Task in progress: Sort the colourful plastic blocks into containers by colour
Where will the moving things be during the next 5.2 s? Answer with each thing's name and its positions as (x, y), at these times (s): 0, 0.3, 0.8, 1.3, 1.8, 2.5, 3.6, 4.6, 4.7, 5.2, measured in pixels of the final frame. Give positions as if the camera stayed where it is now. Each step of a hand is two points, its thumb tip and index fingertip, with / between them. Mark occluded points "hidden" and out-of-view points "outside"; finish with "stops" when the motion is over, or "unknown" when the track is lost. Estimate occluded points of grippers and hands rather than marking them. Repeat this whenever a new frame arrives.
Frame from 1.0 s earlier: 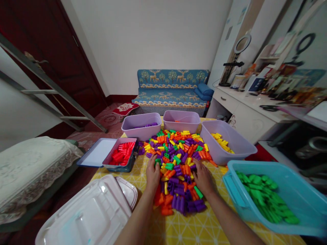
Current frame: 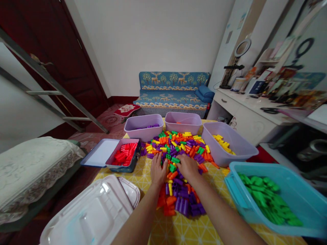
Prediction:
green plastic block: (176, 161) (199, 153) hidden hidden hidden hidden hidden hidden hidden hidden
right hand: (178, 162)/(176, 160) (197, 156)/(198, 155) (242, 169)/(235, 167) (173, 169)/(171, 166) (175, 170)/(173, 166) (245, 169)/(237, 164) (174, 158)/(171, 148) (175, 156)/(176, 154) (175, 158)/(177, 153) (173, 161)/(176, 159)

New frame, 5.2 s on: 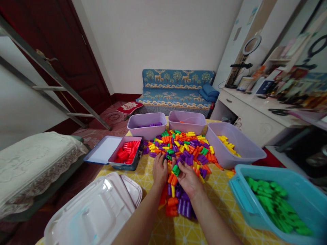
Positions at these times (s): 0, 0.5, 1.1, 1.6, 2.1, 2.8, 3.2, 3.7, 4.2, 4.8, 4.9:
green plastic block: (176, 170) (182, 173) (181, 172) (187, 167) (194, 163) stops
purple plastic block: hidden (180, 162) (181, 161) (184, 153) (161, 119) hidden hidden hidden hidden hidden hidden
right hand: (177, 162)/(180, 159) (179, 160)/(177, 159) (179, 159)/(178, 162) (180, 155)/(179, 152) (167, 129)/(166, 125) (209, 181)/(209, 174) (181, 162)/(183, 154) (181, 167)/(179, 159) (181, 196)/(176, 184) (180, 168)/(180, 157) (181, 168)/(179, 160)

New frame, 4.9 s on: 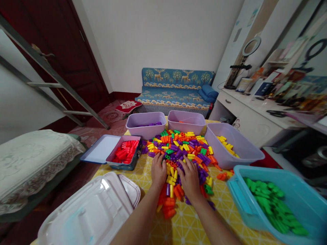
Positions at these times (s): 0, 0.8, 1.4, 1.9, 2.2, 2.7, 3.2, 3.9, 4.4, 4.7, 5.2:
purple plastic block: hidden (182, 167) (178, 173) (177, 173) (179, 175) (182, 167) (172, 154) (179, 158) (177, 157) (175, 157) (179, 153)
right hand: (180, 168)/(178, 160) (181, 172)/(182, 165) (180, 177)/(177, 171) (180, 177)/(177, 171) (179, 177)/(175, 172) (181, 169)/(180, 164) (172, 156)/(171, 154) (180, 160)/(180, 160) (179, 161)/(176, 158) (176, 161)/(177, 155) (181, 154)/(179, 154)

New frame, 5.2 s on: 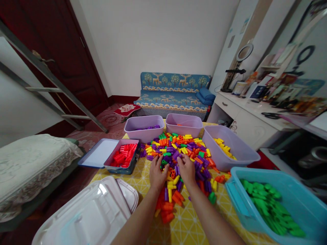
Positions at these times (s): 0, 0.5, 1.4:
right hand: (179, 157)/(177, 157) (170, 161)/(169, 160) (174, 162)/(168, 153)

